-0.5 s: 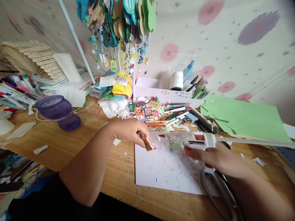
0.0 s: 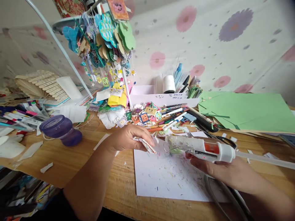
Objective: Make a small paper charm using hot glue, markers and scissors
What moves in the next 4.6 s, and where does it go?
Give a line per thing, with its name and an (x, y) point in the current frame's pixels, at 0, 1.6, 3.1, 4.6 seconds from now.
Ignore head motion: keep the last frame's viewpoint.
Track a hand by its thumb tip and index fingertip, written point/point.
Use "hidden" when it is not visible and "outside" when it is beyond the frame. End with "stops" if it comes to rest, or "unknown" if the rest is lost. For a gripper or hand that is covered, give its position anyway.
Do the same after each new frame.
white hot glue gun: (201, 149) (205, 146) (178, 153) (165, 150)
small orange paper charm: (147, 145) (156, 142) (143, 157) (137, 150)
left hand: (148, 152)/(155, 146) (156, 148)/(162, 142) (140, 159)/(137, 157) (132, 151)/(129, 150)
right hand: (190, 155)/(187, 155) (195, 155)/(193, 156) (178, 164)/(173, 158) (170, 161)/(167, 161)

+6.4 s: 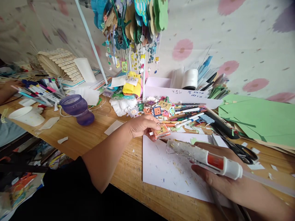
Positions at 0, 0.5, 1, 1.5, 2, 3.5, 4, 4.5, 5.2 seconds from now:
white hot glue gun: (203, 158) (204, 154) (205, 152) (208, 150) (208, 150) (208, 149) (205, 152) (205, 155) (223, 161)
small orange paper charm: (161, 131) (162, 129) (164, 128) (165, 127) (165, 127) (167, 127) (166, 126) (167, 126) (164, 120)
left hand: (161, 130)/(161, 133) (164, 128)/(162, 131) (167, 125)/(163, 129) (167, 127)/(163, 129) (166, 125)/(162, 127) (169, 126)/(161, 128) (167, 125)/(161, 125) (167, 129)/(161, 121) (163, 122)/(162, 119)
right hand: (193, 160)/(205, 173) (194, 160)/(190, 161) (195, 158)/(192, 160) (197, 159)/(194, 159) (196, 159)/(195, 159) (195, 156)/(193, 157) (193, 160)/(190, 160) (194, 158)/(197, 162) (206, 165)/(201, 160)

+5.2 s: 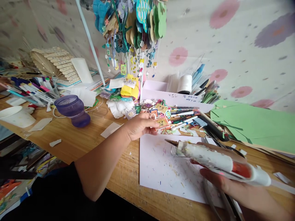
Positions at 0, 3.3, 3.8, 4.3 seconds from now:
white hot glue gun: (217, 162) hidden (196, 157) (193, 158)
small orange paper charm: (162, 123) (160, 125) (161, 128) (161, 129)
left hand: (161, 125)/(160, 122) (158, 125)/(154, 125) stops

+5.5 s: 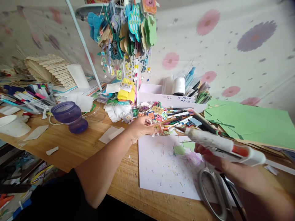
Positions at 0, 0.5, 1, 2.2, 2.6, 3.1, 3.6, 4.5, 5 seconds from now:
white hot glue gun: (220, 147) (283, 159) (292, 189) outside outside (289, 191) stops
small orange paper charm: (156, 128) (162, 129) (166, 133) (166, 137) (166, 138) (160, 151) stops
orange marker: hidden hidden hidden hidden hidden hidden hidden (195, 142) (198, 151)
left hand: (161, 131)/(153, 124) (165, 133)/(158, 124) (170, 140)/(165, 124) (173, 142)/(167, 131) (173, 146)/(167, 135) (161, 146)/(155, 141) (144, 122)/(155, 113) (170, 140)/(169, 139) (172, 148)/(169, 153)
right hand: (202, 152)/(198, 150) (253, 155)/(243, 155) (274, 186)/(283, 209) outside outside outside unknown

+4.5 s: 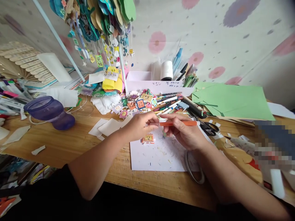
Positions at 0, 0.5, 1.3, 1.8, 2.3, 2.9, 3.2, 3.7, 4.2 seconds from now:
orange marker: (179, 123) (181, 131) (187, 120) (175, 127) (172, 129) (171, 129) (172, 129) (182, 122) (182, 123)
left hand: (157, 125)/(157, 124) (158, 132)/(155, 137) (148, 116)/(151, 120) (154, 130)/(154, 131) (153, 140)/(153, 134) (152, 137)/(153, 135) (151, 137)/(152, 135) (144, 134)/(147, 124) (140, 146)/(143, 132)
right hand: (170, 120)/(161, 119) (167, 126)/(164, 131) (177, 114)/(178, 123) (164, 125)/(171, 128) (160, 127)/(169, 131) (160, 129)/(168, 132) (161, 129)/(168, 132) (169, 116)/(176, 122) (169, 116)/(176, 123)

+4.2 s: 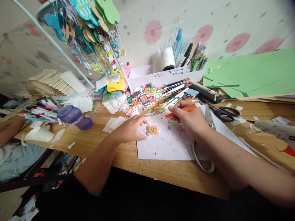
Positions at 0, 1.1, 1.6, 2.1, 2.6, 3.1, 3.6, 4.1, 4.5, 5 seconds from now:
orange marker: (182, 111) (170, 122) stops
left hand: (145, 137)/(147, 125) (141, 128)/(147, 125) (140, 128)/(147, 125) (140, 129)/(147, 126) (141, 129)/(148, 126) stops
right hand: (167, 106)/(176, 113) (158, 126)/(164, 126) (156, 130)/(162, 130) stops

